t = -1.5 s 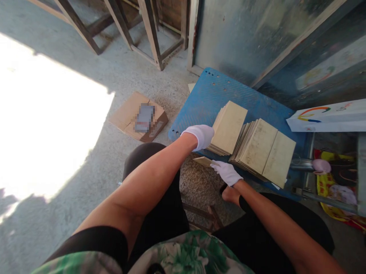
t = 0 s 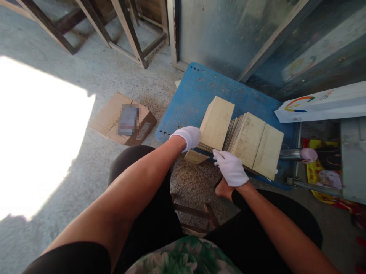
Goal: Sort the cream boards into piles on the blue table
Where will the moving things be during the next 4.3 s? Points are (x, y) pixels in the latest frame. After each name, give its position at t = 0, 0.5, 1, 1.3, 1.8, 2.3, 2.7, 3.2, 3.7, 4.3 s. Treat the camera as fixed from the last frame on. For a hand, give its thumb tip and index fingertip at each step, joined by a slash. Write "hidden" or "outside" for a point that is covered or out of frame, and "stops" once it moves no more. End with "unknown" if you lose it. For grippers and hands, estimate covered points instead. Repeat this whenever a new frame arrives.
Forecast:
cream board: (217, 123) (220, 122) (221, 122) (221, 123) (223, 124) (221, 125) (224, 131) (234, 145) (211, 154) (196, 160)
left hand: (199, 143)/(197, 141) (208, 136)/(205, 130) (209, 147)/(210, 130) (210, 149)/(211, 131) (211, 145)/(210, 130) (219, 113)/(220, 110) (224, 124)/(216, 124) (228, 146)/(223, 145) (197, 155)/(202, 153) (191, 148)/(193, 145)

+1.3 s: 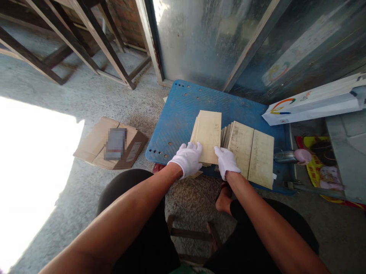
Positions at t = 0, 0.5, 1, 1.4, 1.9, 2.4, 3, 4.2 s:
cream board: (209, 137) (211, 138) (205, 142) (207, 149) (219, 163) (200, 174) (188, 179) (187, 178)
left hand: (201, 165)/(200, 146) (201, 162)/(199, 145) (199, 132)/(202, 127) (204, 145)/(198, 143) (212, 166)/(209, 164) (185, 176)/(191, 173) (179, 169)/(182, 164) (184, 167)/(185, 164)
right hand: (214, 146)/(215, 153) (210, 146)/(211, 147) (210, 160)/(207, 160) (220, 157)/(218, 148) (235, 159)/(233, 157) unknown

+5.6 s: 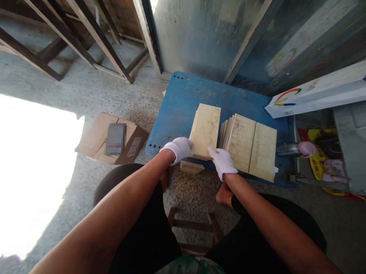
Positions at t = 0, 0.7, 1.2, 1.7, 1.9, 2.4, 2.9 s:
speckled cream board: (206, 131) (207, 131) (196, 137) (202, 143) (209, 148) (210, 159) (186, 182)
left hand: (192, 154)/(191, 151) (193, 153)/(190, 153) (191, 124)/(192, 120) (203, 142)/(200, 141) (209, 152)/(206, 149) (207, 167)/(207, 162) unknown
right hand: (207, 147)/(209, 156) (204, 143)/(204, 146) (198, 163)/(196, 159) (228, 144)/(225, 135) (231, 145)/(230, 143) (226, 162)/(226, 160) (196, 185)/(194, 177)

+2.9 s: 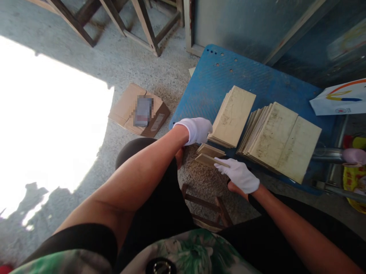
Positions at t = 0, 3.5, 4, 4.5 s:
stained cream board: (235, 116) (227, 122) (251, 130) (243, 142)
right hand: (217, 167)/(215, 159) (228, 150)/(220, 147) (263, 132)/(256, 138) (256, 146)/(250, 149)

